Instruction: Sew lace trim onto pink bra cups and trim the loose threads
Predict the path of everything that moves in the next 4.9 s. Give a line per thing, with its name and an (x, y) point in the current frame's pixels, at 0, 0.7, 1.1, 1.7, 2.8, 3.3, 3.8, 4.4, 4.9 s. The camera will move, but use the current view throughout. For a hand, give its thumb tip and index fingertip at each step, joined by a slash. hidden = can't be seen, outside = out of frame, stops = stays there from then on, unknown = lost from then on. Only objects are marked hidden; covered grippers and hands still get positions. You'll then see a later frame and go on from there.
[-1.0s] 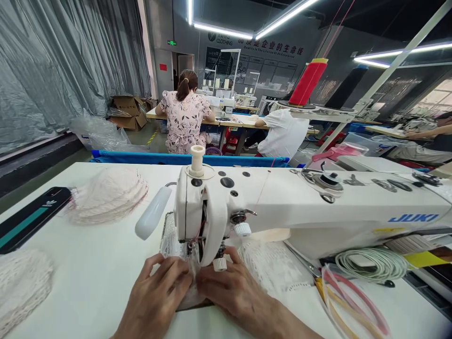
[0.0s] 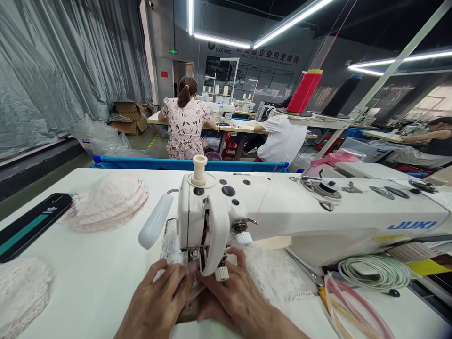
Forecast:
white lace bra cup piece: (177, 254) (177, 250) (174, 249) (176, 251) (157, 260) outside hidden hidden (134, 336)
left hand: (183, 286)/(197, 275) (184, 280)/(194, 270) (180, 282)/(194, 276) (181, 281)/(195, 273) (167, 279)/(168, 266) outside unknown
right hand: (193, 314)/(203, 284) (205, 290)/(219, 284) (208, 278)/(224, 279) (193, 310)/(202, 287) (196, 316)/(193, 286) outside unknown

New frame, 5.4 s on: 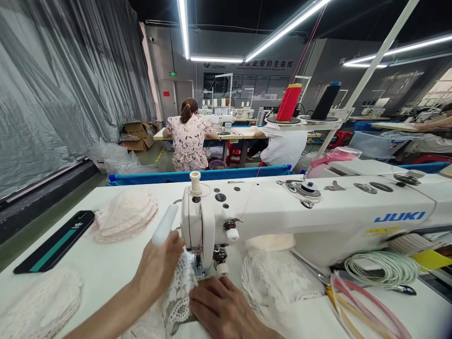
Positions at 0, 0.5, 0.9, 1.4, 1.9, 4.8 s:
white lace bra cup piece: (175, 294) (160, 298) (157, 299) (157, 280) (160, 272) (47, 300)
white lace bra cup piece: (279, 281) (279, 281) (279, 281) (279, 281) (279, 281) outside
left hand: (180, 254)/(184, 262) (193, 281)/(200, 278) (192, 284)/(198, 275) (188, 271)/(200, 263) (193, 277)/(201, 269) unknown
right hand: (196, 307)/(191, 306) (216, 303)/(210, 311) (213, 304)/(208, 308) (207, 300)/(202, 300) (204, 298)/(201, 290) (218, 318)/(209, 314)

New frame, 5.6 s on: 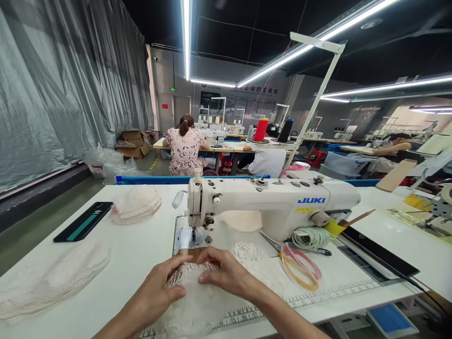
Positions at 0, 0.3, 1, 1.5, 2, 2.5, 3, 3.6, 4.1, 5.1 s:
white lace bra cup piece: (192, 294) (187, 307) (190, 307) (199, 274) (203, 269) (197, 262) (195, 252) (193, 242) stops
left hand: (184, 288)/(196, 256) (176, 305)/(192, 263) (185, 286)/(172, 290) (189, 250)/(191, 252) (190, 251)/(202, 251) (189, 249)/(198, 250) (189, 240)/(194, 248) (190, 246)/(199, 248) (193, 253)/(198, 259) (194, 251)/(200, 256)
right hand: (196, 282)/(199, 265) (188, 303)/(208, 291) (188, 271)/(203, 274) (208, 246)/(212, 254) (208, 245)/(209, 246) (206, 254)/(204, 253) (203, 249)/(205, 247) (202, 254)/(205, 254) (207, 251)/(207, 261) (202, 259)/(208, 267)

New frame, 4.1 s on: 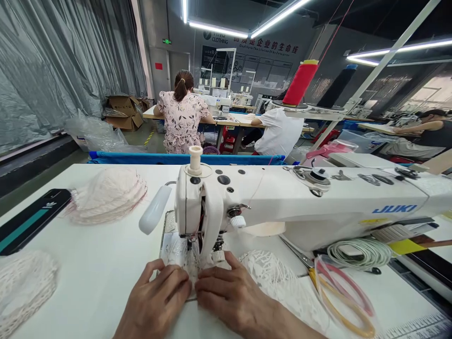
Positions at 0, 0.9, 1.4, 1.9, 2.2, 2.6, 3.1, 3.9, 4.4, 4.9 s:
white lace bra cup piece: (182, 260) (182, 260) (178, 240) (177, 242) (177, 241) (175, 239) (159, 266) (160, 337) (165, 320) (164, 318)
left hand: (185, 283)/(192, 287) (185, 289)/(195, 287) (187, 268)/(197, 253) (190, 276)/(194, 259) (188, 278)/(192, 263) (186, 276)/(191, 256) (153, 316)/(160, 309) (177, 282)/(196, 263) (175, 267)/(181, 260) (174, 265)/(181, 258)
right hand: (206, 289)/(207, 303) (198, 299)/(208, 305) (188, 320)/(194, 261) (189, 311)/(196, 261) (190, 305)/(198, 261) (192, 287)/(199, 257) outside/(189, 275) (200, 320)/(191, 321) (198, 307)/(195, 311) (197, 310)/(193, 312)

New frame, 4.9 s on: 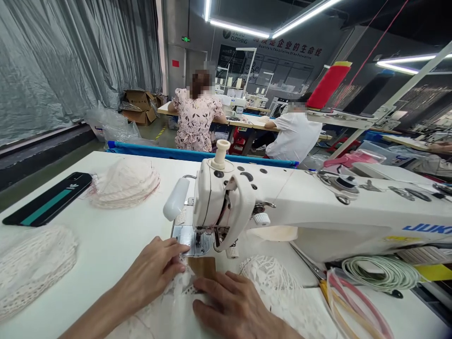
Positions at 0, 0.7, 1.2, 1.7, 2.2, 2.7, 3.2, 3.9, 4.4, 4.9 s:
white lace bra cup piece: (173, 306) (181, 299) (169, 253) (163, 242) (164, 240) (165, 238) (163, 228) (134, 338) outside hidden
left hand: (183, 257)/(190, 252) (181, 271)/(189, 281) unknown
right hand: (205, 303)/(201, 305) (201, 304)/(201, 300) (192, 302)/(198, 269) (197, 305)/(201, 274) (198, 299)/(203, 277) (199, 294)/(200, 273) (203, 293)/(202, 269) outside outside unknown

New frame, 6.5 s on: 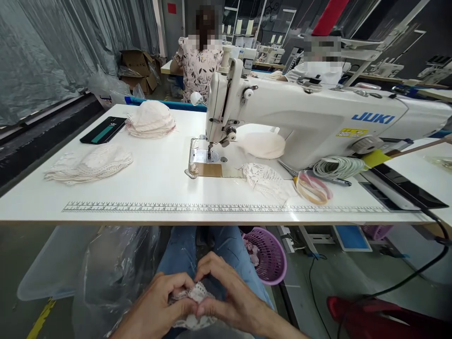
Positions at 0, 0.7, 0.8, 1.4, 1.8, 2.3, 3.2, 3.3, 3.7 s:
white lace bra cup piece: (194, 305) (199, 310) (198, 308) (201, 305) (199, 300) (196, 285) (205, 271) stops
left hand: (194, 295)/(191, 305) (197, 304)/(194, 311) (197, 300)/(195, 308) (200, 297)/(198, 306) (201, 293)/(197, 305) (198, 273)/(190, 284) (204, 263)/(199, 274) stops
right hand: (197, 314)/(199, 284) (202, 318)/(207, 301) (204, 315)/(208, 307) (206, 292)/(209, 291) (207, 288)/(210, 289) (213, 294)/(215, 290) (219, 283)/(214, 282) (217, 280)/(213, 279) (212, 283)/(214, 280)

